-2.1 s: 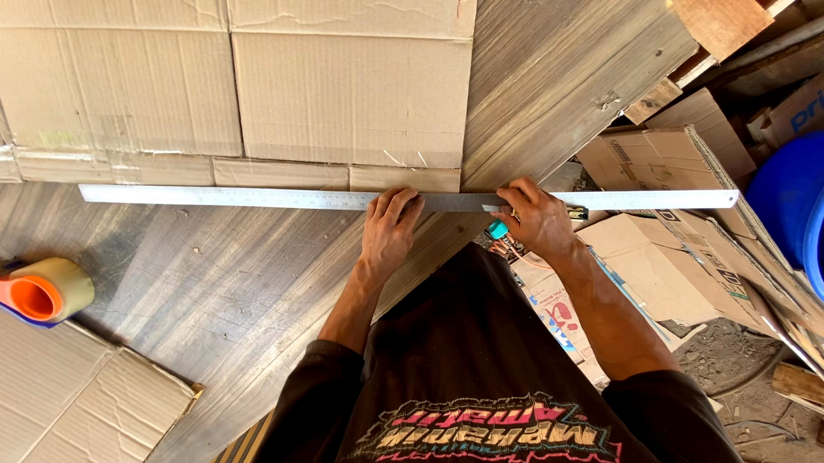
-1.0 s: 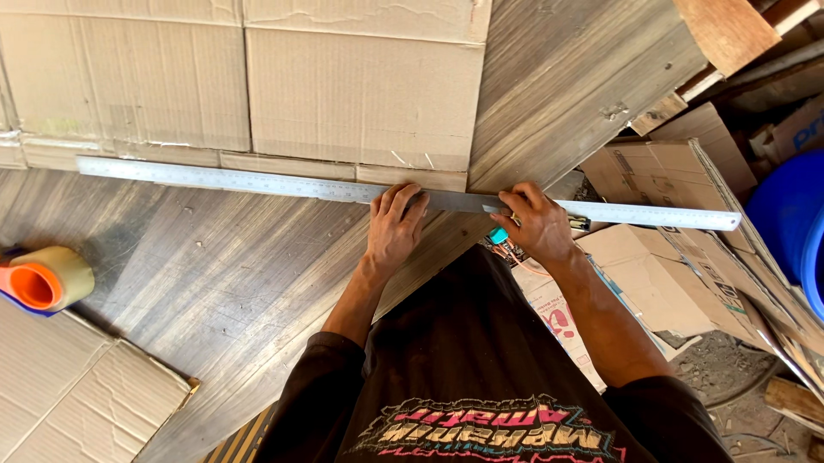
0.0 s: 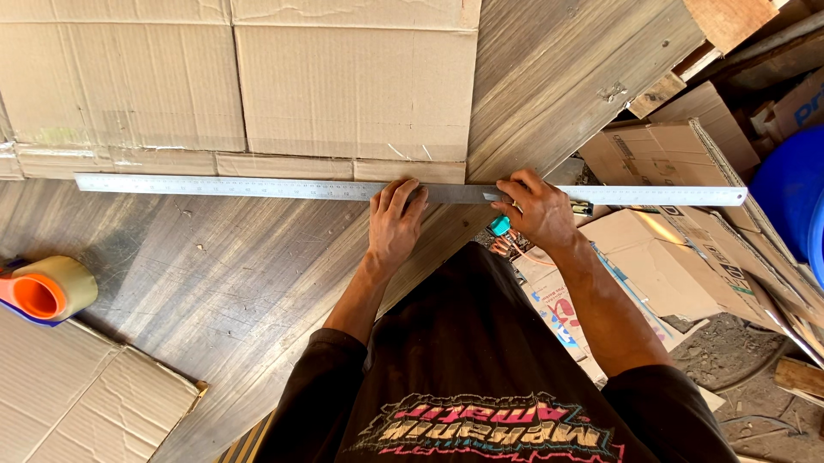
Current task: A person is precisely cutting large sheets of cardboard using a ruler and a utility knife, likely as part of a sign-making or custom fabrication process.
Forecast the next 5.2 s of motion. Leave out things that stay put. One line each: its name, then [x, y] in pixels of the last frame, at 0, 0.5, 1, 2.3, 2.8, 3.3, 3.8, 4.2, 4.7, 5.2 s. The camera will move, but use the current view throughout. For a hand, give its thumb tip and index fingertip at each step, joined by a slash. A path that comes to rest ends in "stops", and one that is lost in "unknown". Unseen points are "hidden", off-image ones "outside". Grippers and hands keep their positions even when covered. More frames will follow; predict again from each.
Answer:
long steel ruler: [412, 193] [410, 192] [409, 192] [406, 193] [360, 195] [307, 197] [283, 178] [258, 178] [250, 175] [258, 176]
yellow and black utility knife: [543, 203] [543, 201] [542, 200] [512, 205] [413, 194] [274, 176] [168, 167] [158, 166] [161, 162] [165, 161]
left hand: [425, 202]/[425, 192] [424, 202]/[425, 191] [424, 202]/[423, 191] [419, 207]/[425, 191] [368, 220]/[353, 193] [196, 199]/[158, 197] [137, 191]/[131, 196] [128, 187]/[126, 190] [125, 176]/[115, 174] [140, 176]/[119, 171]
right hand: [494, 204]/[499, 186] [493, 201]/[499, 184] [492, 201]/[496, 184] [459, 202]/[464, 182] [367, 201]/[369, 178] [244, 197]/[237, 172] [145, 194]/[135, 173] [139, 191]/[127, 171] [143, 182]/[124, 164] [150, 181]/[129, 166]

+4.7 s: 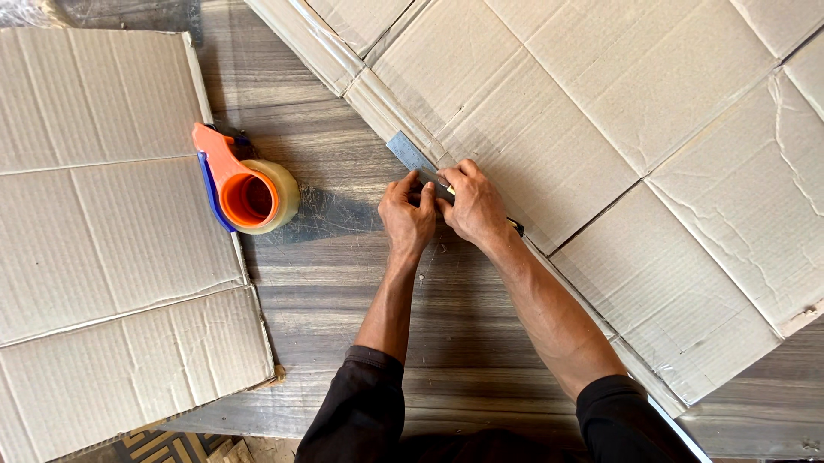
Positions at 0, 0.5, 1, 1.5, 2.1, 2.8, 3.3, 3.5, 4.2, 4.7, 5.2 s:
yellow and black utility knife: [471, 203] [471, 203] [474, 181] [455, 179] [452, 177] [465, 193] [481, 211] [487, 217] [498, 227] [512, 244] [524, 258]
left hand: [429, 183]/[416, 170] [431, 187]/[417, 167] [435, 190]/[419, 170] [443, 198]/[421, 165] [439, 192]/[422, 163] [442, 194]/[420, 163] [444, 195]/[422, 164] [445, 196]/[423, 166] [463, 214]/[424, 168] stops
right hand: [438, 201]/[438, 174] [441, 202]/[436, 177] [472, 179]/[462, 158] [455, 189]/[454, 182] [449, 184]/[450, 168] [460, 198]/[463, 178] [480, 216]/[481, 199] [487, 222]/[486, 205] [497, 239]/[498, 229] [514, 255]/[518, 249] [508, 267]/[525, 263]

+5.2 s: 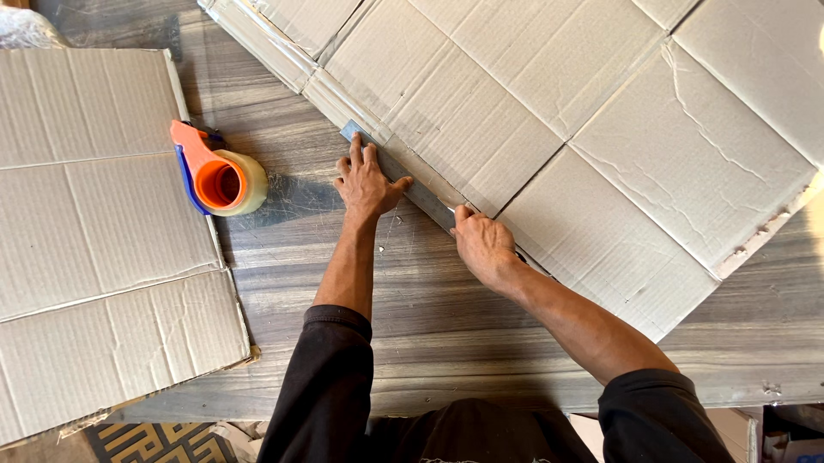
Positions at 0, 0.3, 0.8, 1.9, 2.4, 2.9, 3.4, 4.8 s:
long steel ruler: [505, 260] [505, 263] [508, 265] [510, 271] [517, 282] [522, 288] [518, 287] [530, 295]
yellow and black utility knife: [469, 220] [470, 222] [470, 220] [499, 247] [500, 247] [522, 269] [529, 277] [551, 299]
left hand: [410, 182]/[372, 147] [410, 181]/[380, 157] [450, 223]/[425, 189] [448, 221]/[428, 195] [482, 252]/[446, 209] [487, 253]/[448, 209] [475, 249]/[476, 248] [531, 298]/[509, 273]
right hand: [455, 230]/[470, 225] [460, 229]/[471, 225] [467, 224]/[468, 221] [500, 249]/[498, 248] [499, 249]/[496, 247] [524, 269]/[522, 267] [530, 278]/[529, 276] [552, 301]/[551, 297]

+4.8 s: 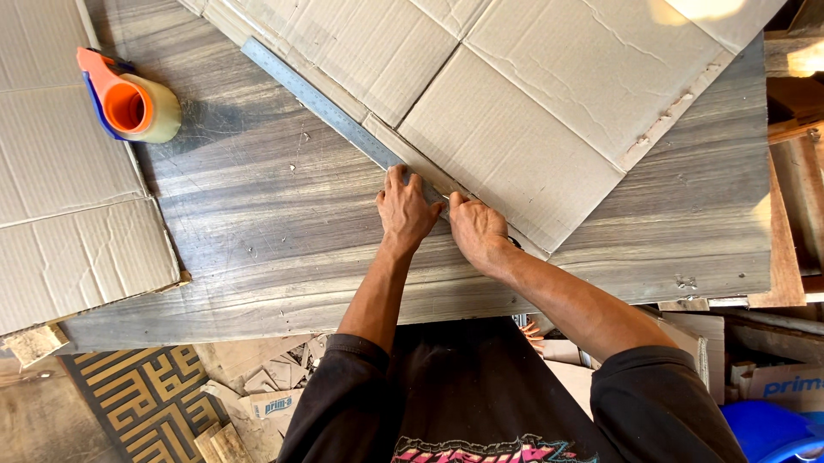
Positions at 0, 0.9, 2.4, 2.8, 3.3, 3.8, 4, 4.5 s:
long steel ruler: [440, 206] [443, 207] [461, 224] [461, 224] [464, 225] [462, 225] [461, 224] [471, 231]
yellow and black utility knife: [463, 210] [483, 225] [517, 252] [515, 248] [537, 271] [562, 294] [566, 299] [550, 284]
left hand: [441, 207]/[419, 185] [464, 225]/[436, 196] [487, 251]/[449, 208] [486, 251]/[450, 206] [486, 252]/[449, 206] [484, 250]/[450, 206] [484, 250]/[449, 207] [483, 240]/[446, 211]
right hand: [464, 211]/[464, 208] [486, 228]/[483, 226] [503, 249]/[515, 269] [500, 241]/[516, 263] [523, 271]/[538, 293] [552, 292]/[559, 315] [554, 299]/[568, 323] [526, 306]/[552, 287]

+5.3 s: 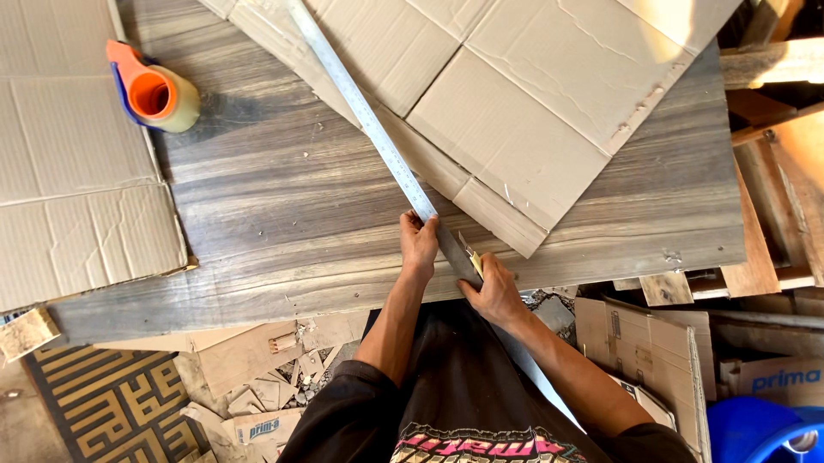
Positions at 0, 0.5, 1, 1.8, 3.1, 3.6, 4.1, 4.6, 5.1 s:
long steel ruler: [435, 229] [421, 217] [448, 193] [531, 191] [612, 129] [589, 109] [559, 77] stops
yellow and black utility knife: [479, 265] [459, 245] [474, 224] [550, 195] [617, 133] [599, 112] [483, 111] [387, 146] [367, 158]
large taped cardboard sheet: [444, 36] [444, 36] [444, 36] [444, 36] [457, 26] [430, 40] [423, 46] stops
left hand: [435, 216]/[425, 213] [421, 212]/[411, 207] [446, 197]/[442, 183] [419, 165]/[446, 165] [423, 159]/[415, 153] [383, 181]/[379, 177] [356, 166]/[365, 172] [328, 141]/[348, 158] [332, 144]/[351, 160]
right hand: [458, 283]/[479, 272] [435, 263]/[459, 253] [441, 226]/[468, 232] [516, 193]/[538, 200] [595, 152]/[624, 131] [584, 134]/[603, 115] [483, 134]/[482, 117] [389, 158]/[398, 160] [372, 170]/[382, 169]

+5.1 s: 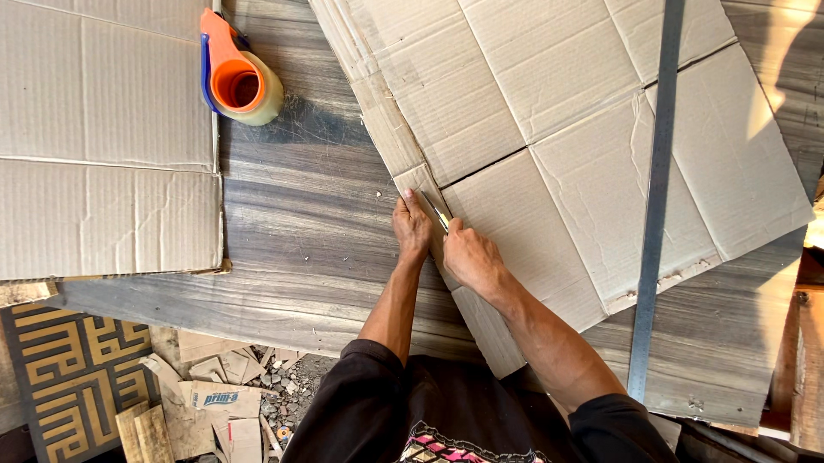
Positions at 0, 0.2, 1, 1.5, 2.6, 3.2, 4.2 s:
yellow and black utility knife: [445, 224] [445, 220] [444, 212] [436, 210] [455, 237] [463, 250] [458, 256]
large taped cardboard sheet: [528, 112] [526, 112] [528, 108] [529, 112] [531, 115] [533, 119] [535, 132]
left hand: [408, 190]/[419, 207] [409, 189]/[420, 206] [408, 186]/[418, 203] [414, 193]/[422, 209] [412, 187]/[421, 207] [416, 193]/[420, 213] [428, 238]/[433, 253]
right hand: [448, 239]/[456, 238] [452, 235]/[455, 235] [450, 228]/[453, 233] [440, 227]/[443, 238] [464, 248]/[465, 252] [470, 270]/[473, 268] [468, 271]/[470, 265]

